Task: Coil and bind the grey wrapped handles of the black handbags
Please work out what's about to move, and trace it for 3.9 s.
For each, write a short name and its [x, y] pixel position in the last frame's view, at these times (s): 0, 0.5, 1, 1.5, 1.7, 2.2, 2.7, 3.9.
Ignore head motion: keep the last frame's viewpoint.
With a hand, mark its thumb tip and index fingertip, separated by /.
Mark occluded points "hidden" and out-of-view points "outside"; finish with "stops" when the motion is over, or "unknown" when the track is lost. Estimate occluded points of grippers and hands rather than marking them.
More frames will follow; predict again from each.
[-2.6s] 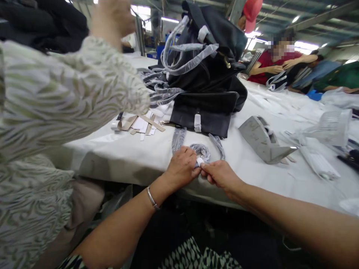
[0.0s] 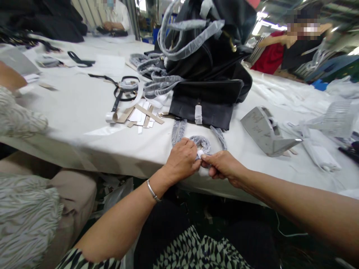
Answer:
black handbag with grey wrapped handles: [204, 106] [209, 106] [213, 104] [214, 104] [215, 105] [219, 103] [219, 101] [224, 99]
left hand: [200, 158]/[196, 154] [199, 160]/[199, 153] [199, 162]/[203, 155] [199, 161]/[196, 155] [199, 160]/[193, 154] [204, 146]/[196, 143] [211, 143]/[201, 150] [208, 146]/[201, 151]
right hand: [201, 156]/[204, 167] [202, 156]/[206, 167] [202, 156]/[206, 168] [205, 167]/[211, 169] [204, 165]/[208, 168] [210, 150]/[216, 153] [208, 149]/[207, 154] [213, 146]/[204, 150]

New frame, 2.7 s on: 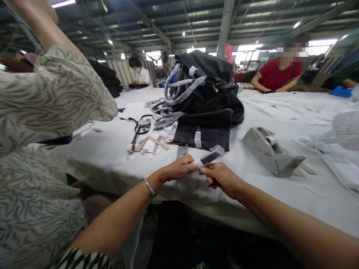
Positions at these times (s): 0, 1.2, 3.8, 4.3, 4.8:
black handbag with grey wrapped handles: [203, 132] [204, 130] [284, 107] stops
black handbag with grey wrapped handles: [205, 71] [205, 71] [214, 82] [210, 83] [213, 67]
left hand: [200, 165]/[196, 172] [199, 167]/[197, 173] [223, 72]/[223, 61] [190, 64]/[186, 65] [191, 44]/[187, 43]
right hand: [201, 170]/[202, 175] [202, 167]/[198, 171] [260, 83]/[258, 87] [224, 88]/[226, 92] [232, 75]/[235, 71]

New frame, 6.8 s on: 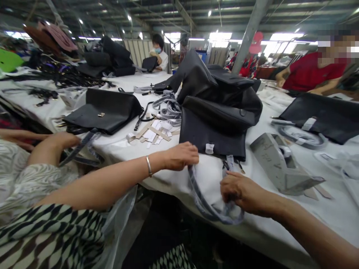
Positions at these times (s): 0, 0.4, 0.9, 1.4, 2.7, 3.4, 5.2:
left hand: [188, 160]/[193, 162] [179, 184]/[187, 180] [190, 170]/[187, 167] [185, 155]/[190, 153] unknown
right hand: [237, 198]/[228, 204] [231, 207]/[226, 207] [245, 213]/[246, 214] unknown

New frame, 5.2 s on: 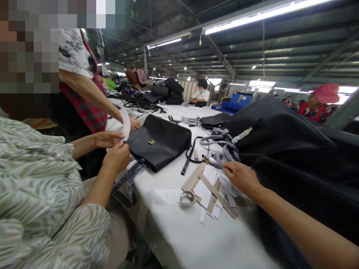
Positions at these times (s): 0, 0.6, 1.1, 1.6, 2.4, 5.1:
black handbag with grey wrapped handles: hidden hidden [352, 238] outside outside hidden
coiled grey wrapped strap with gold clasps: [220, 158] [212, 142] outside hidden hidden hidden
right hand: [224, 167]/[221, 169] [216, 139]/[215, 142] outside unknown

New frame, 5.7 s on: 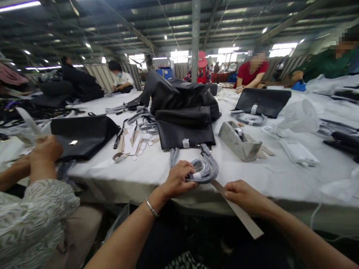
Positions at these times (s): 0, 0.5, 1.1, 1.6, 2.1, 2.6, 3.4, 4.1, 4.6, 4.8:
coiled grey wrapped strap with gold clasps: [199, 169] [190, 163] [197, 169] [201, 175] [199, 174] [201, 171] [198, 173] [199, 169] [201, 166] [202, 165]
brown and white paper strip: [238, 211] [204, 185] [208, 200] [205, 201] [202, 202] [205, 202] [202, 203] [208, 199] [210, 194] [209, 196]
left hand: [198, 183]/[195, 174] [188, 174]/[186, 170] [198, 185]/[193, 176] [200, 192]/[196, 180] [198, 189]/[198, 179] [198, 188]/[199, 178] [197, 187]/[197, 174] [199, 183]/[200, 175] [199, 180]/[201, 172] [200, 180]/[200, 171]
right hand: [223, 189]/[228, 195] [194, 175]/[192, 176] [212, 171]/[217, 180] [171, 157]/[168, 157] unknown

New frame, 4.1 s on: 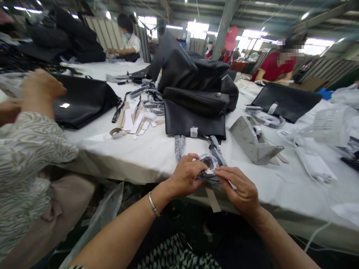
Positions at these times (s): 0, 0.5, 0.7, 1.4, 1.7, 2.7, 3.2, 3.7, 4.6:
black handbag with grey wrapped handles: [195, 114] [203, 115] [201, 114] [198, 115] [196, 115] [200, 114] stops
brown and white paper strip: [213, 199] [218, 196] [215, 196] [207, 175] [208, 171] [210, 167] [208, 166] stops
left hand: [204, 180]/[207, 171] [205, 176]/[208, 168] [205, 176]/[208, 167] [203, 174]/[208, 165] [206, 177]/[209, 160] [206, 174]/[208, 162] [208, 173]/[207, 161] [207, 167]/[205, 158] [205, 166]/[206, 166]
right hand: [222, 179]/[215, 176] [227, 193]/[216, 189] [226, 198]/[214, 191] [213, 176]/[206, 175] [212, 172]/[207, 171] [208, 157]/[209, 161] unknown

